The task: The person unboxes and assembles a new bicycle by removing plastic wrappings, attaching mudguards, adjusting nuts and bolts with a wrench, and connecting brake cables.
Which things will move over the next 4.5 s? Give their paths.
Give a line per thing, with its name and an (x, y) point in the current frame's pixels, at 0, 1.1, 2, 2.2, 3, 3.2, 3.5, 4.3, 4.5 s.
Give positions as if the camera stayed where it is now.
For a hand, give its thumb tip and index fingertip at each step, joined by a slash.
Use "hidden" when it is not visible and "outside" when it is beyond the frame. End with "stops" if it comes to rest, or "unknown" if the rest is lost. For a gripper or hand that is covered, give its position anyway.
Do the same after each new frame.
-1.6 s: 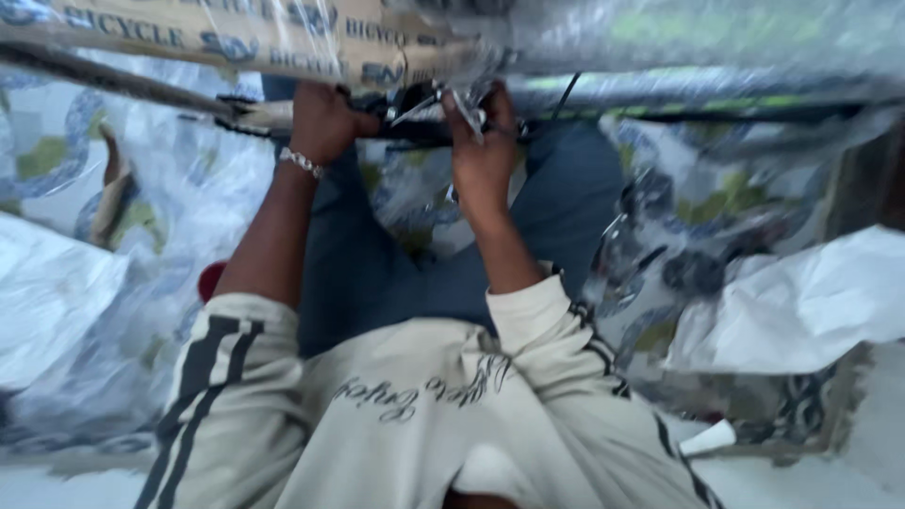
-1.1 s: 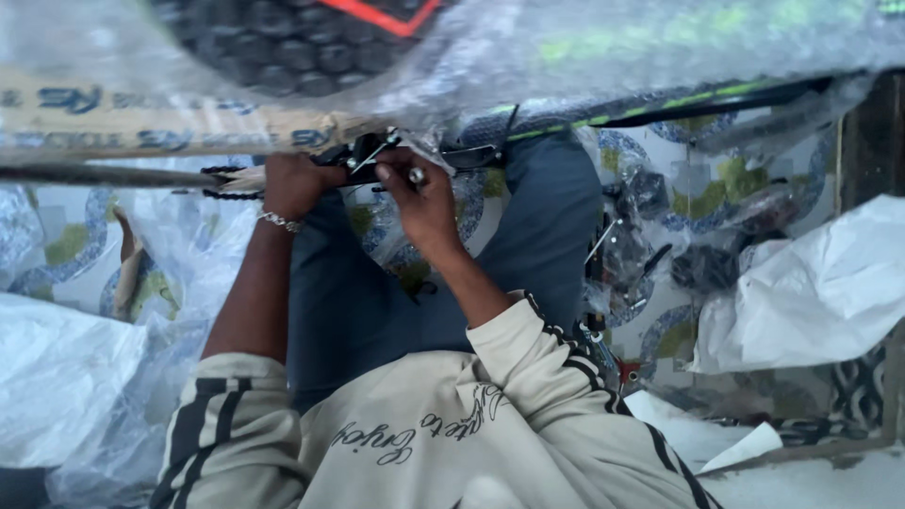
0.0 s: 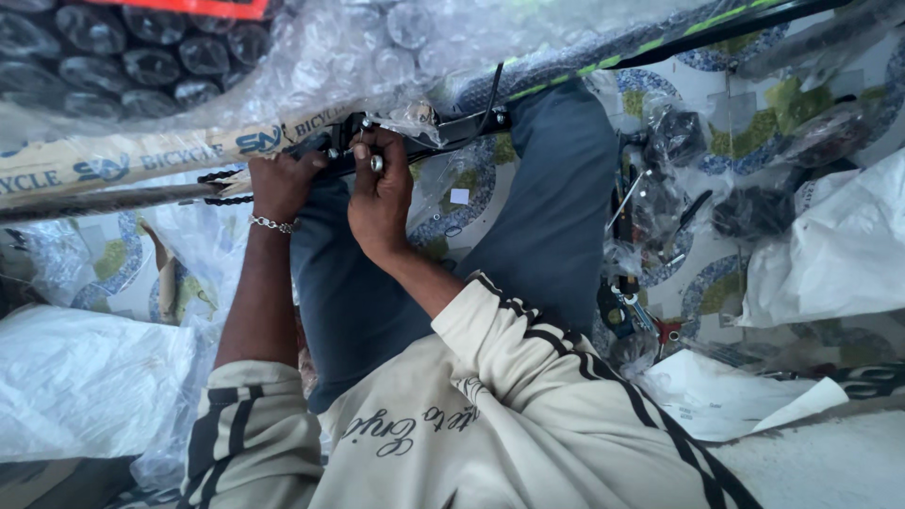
silver double-ended ring wrench: (376, 168) (374, 167) (375, 169) (375, 169) (357, 193) (354, 194) (354, 194) (362, 172) (360, 173)
left hand: (323, 153)/(326, 157) (332, 159)/(329, 153) (339, 162)/(329, 150) (340, 161)/(321, 143) (341, 165)/(324, 147) (340, 165)/(329, 150) (340, 164)/(320, 142) (327, 166)/(301, 143) (318, 167)/(289, 135)
right hand: (358, 146)/(359, 141) (356, 145)/(357, 142) (358, 146)/(358, 142) (355, 146)/(357, 142) (358, 147)/(358, 141) (356, 147)/(359, 141) (355, 148)/(358, 142) (344, 148)/(345, 142) (341, 151)/(343, 145)

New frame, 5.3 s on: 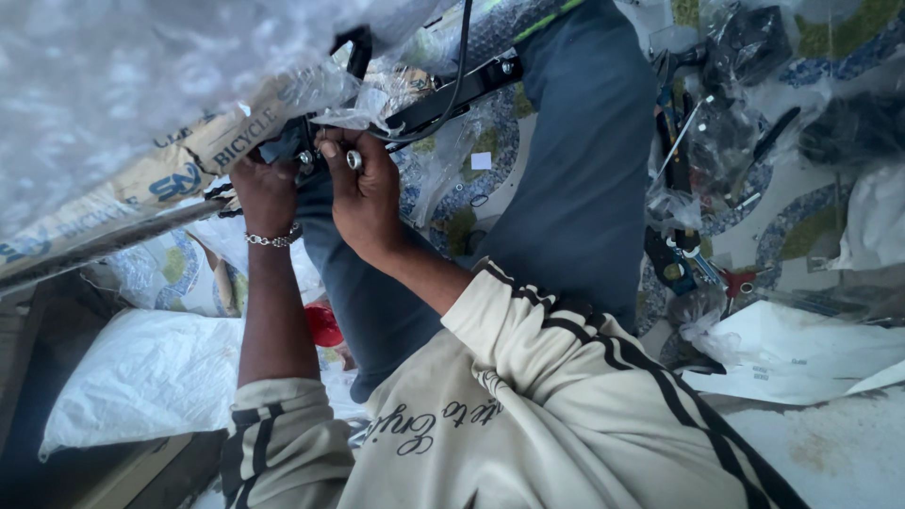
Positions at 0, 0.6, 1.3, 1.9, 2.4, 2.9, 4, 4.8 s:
silver double-ended ring wrench: (353, 165) (356, 165) (358, 165) (357, 167) (355, 170) (355, 170) (371, 153) (432, 149)
black brake cable: (455, 93) (455, 93) (455, 93) (455, 93) (455, 93) (455, 93) (455, 93) (427, 72)
left hand: (288, 156)/(270, 130) (296, 156)/(287, 137) (298, 160)/(280, 133) (297, 162)/(283, 134) (289, 172)/(287, 175) (298, 176)/(280, 149) (321, 141)/(324, 138) (354, 109)/(309, 73)
right hand: (327, 146)/(329, 141) (331, 146)/(331, 138) (332, 145)/(330, 139) (331, 147)/(331, 138) (327, 148)/(321, 141) (327, 147)/(320, 139) (336, 130)/(346, 135) (392, 121)/(407, 79)

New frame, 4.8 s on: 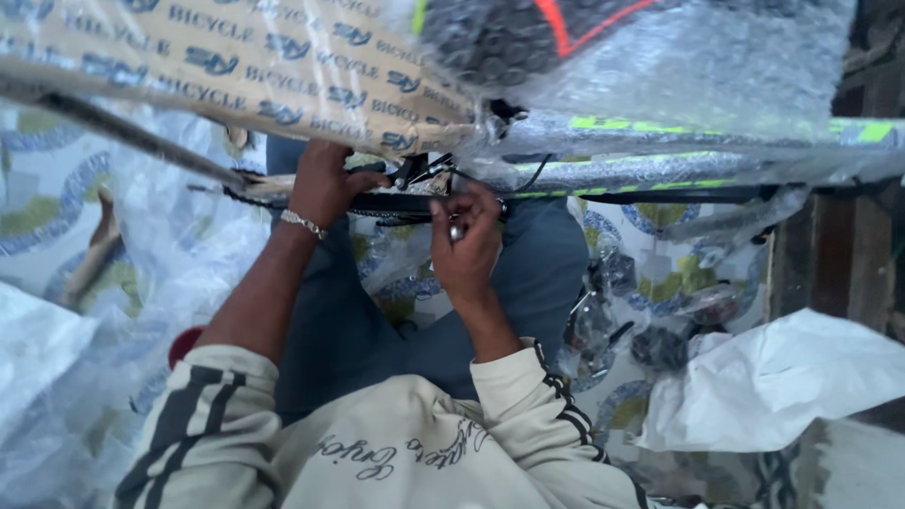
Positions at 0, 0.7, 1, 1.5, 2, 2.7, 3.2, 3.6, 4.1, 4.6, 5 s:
silver double-ended ring wrench: (455, 235) (487, 187) (479, 180) (533, 223) (500, 216) (539, 185) (551, 173) (549, 187) (596, 195) (493, 228) (478, 220)
black brake cable: (520, 188) (534, 183) (519, 170) (521, 159) (477, 166) (506, 159) (510, 155) (522, 156) (510, 156) (497, 156) (478, 157)
left hand: (385, 183)/(367, 143) (400, 184)/(378, 126) (395, 184)/(379, 138) (381, 180)/(368, 141) (365, 179)/(348, 141) (343, 176)/(323, 159) (340, 169)/(323, 147) (339, 176)/(318, 160) (359, 178)/(341, 144) (379, 178)/(360, 140) (386, 179)/(372, 136)
right hand: (438, 204)/(464, 186) (481, 167)/(479, 153) (476, 175)/(476, 148) (551, 167)/(545, 166) (509, 157)/(502, 158) (614, 147)/(617, 147) (607, 131)/(616, 130) (626, 136)/(635, 126) (656, 147)/(641, 146) (520, 157)/(512, 160) (501, 151)/(509, 153)

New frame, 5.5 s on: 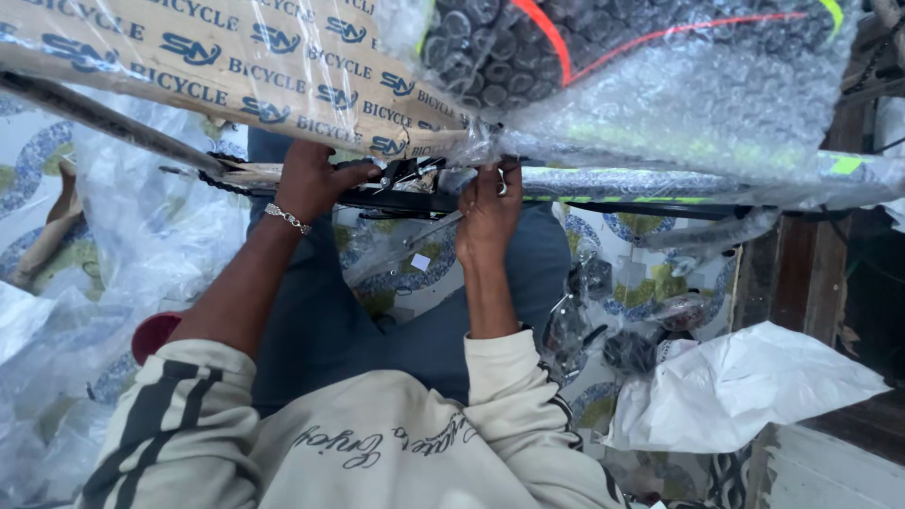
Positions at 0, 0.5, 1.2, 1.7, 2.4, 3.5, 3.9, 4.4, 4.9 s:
silver double-ended ring wrench: (452, 218) (460, 213) (471, 203) (457, 219) hidden (448, 214) (449, 220) stops
black brake cable: (460, 164) (469, 164) (480, 165) (477, 183) hidden (451, 142) (454, 147) (458, 154) (462, 152)
left hand: (373, 174)/(364, 141) (372, 169)/(362, 138) (378, 166)/(367, 128) (367, 173)/(365, 148) (377, 165)/(362, 127) (364, 159)/(368, 100) (361, 152)/(366, 100) (365, 166)/(365, 92) (366, 165)/(364, 86)
right hand: (487, 163)/(493, 164) (471, 162)/(485, 162) (528, 156)/(516, 162) (524, 176)/(517, 181) (525, 156)/(510, 162) (483, 132)/(465, 154) (481, 132)/(469, 136) (487, 148)/(470, 164) (487, 143)/(477, 152)

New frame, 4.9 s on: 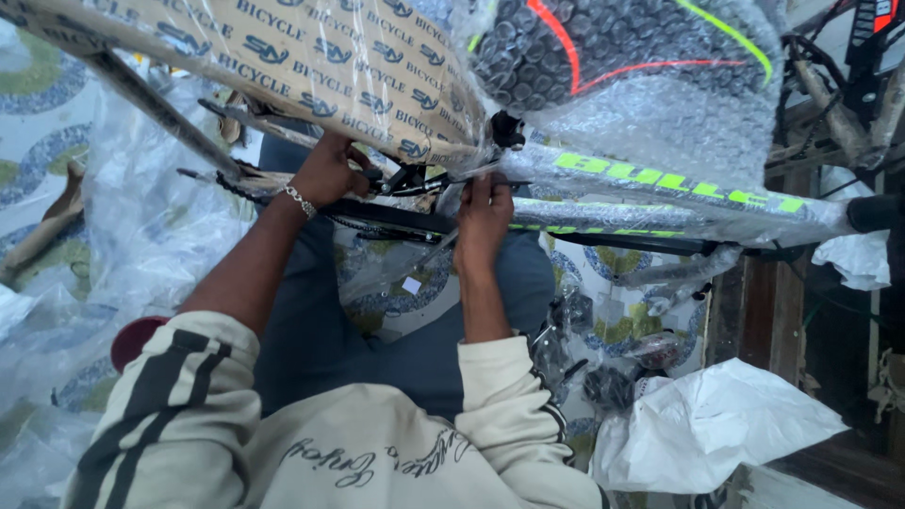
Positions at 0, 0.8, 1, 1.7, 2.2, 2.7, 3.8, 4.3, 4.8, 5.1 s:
silver double-ended ring wrench: (441, 246) hidden hidden hidden hidden hidden hidden (416, 229) (409, 343) (424, 316)
left hand: (369, 188)/(373, 117) (370, 162)/(373, 122) (366, 153)/(375, 111) (371, 166)/(376, 117) (371, 173)/(369, 110) (367, 169)/(367, 106) (382, 180)/(378, 107) (378, 192)/(384, 126) stops
right hand: (484, 173)/(474, 181) (378, 188)/(389, 167) (379, 182)/(384, 168) (370, 171)/(390, 165) (377, 175)/(383, 164) (373, 168)/(382, 158) (383, 190)/(394, 173) (389, 219)/(405, 205) (410, 335)/(397, 327) (416, 306)/(412, 274)

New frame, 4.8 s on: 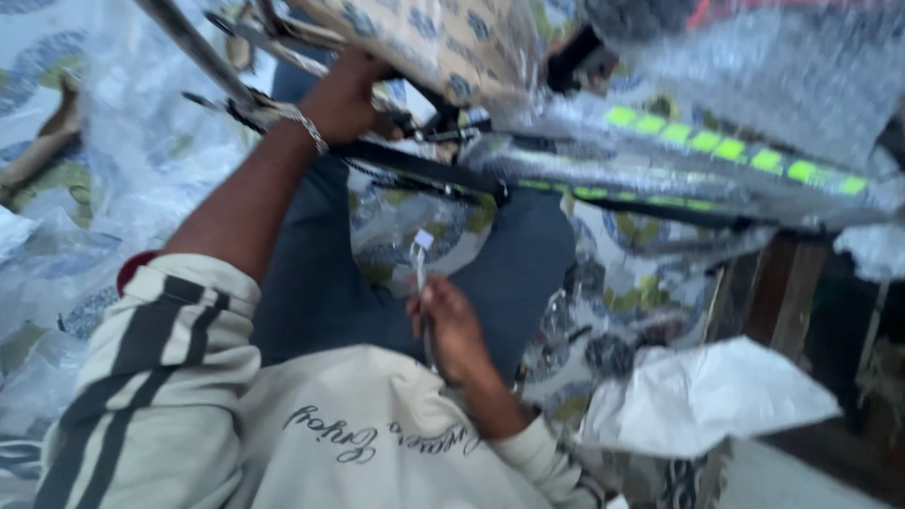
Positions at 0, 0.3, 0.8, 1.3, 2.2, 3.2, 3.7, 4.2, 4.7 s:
silver double-ended ring wrench: (423, 300) (442, 275) (476, 202) (501, 181) (474, 204) (441, 217) (447, 217) (410, 225) (486, 186)
left hand: (396, 141)/(407, 69) (392, 140)/(402, 71) (410, 140)/(418, 66) (419, 144)/(425, 66) (413, 145)/(421, 74) (398, 146)/(408, 82) (405, 148)/(411, 84) (401, 143)/(404, 71) (407, 148)/(412, 70)
right hand: (424, 292)/(410, 283) (435, 263)/(432, 229) (458, 175)/(451, 168) (471, 158)/(468, 169) (446, 168)/(436, 184) (419, 175)/(412, 182) (425, 180)/(420, 183) (395, 191)/(386, 192) (439, 164)/(458, 190)

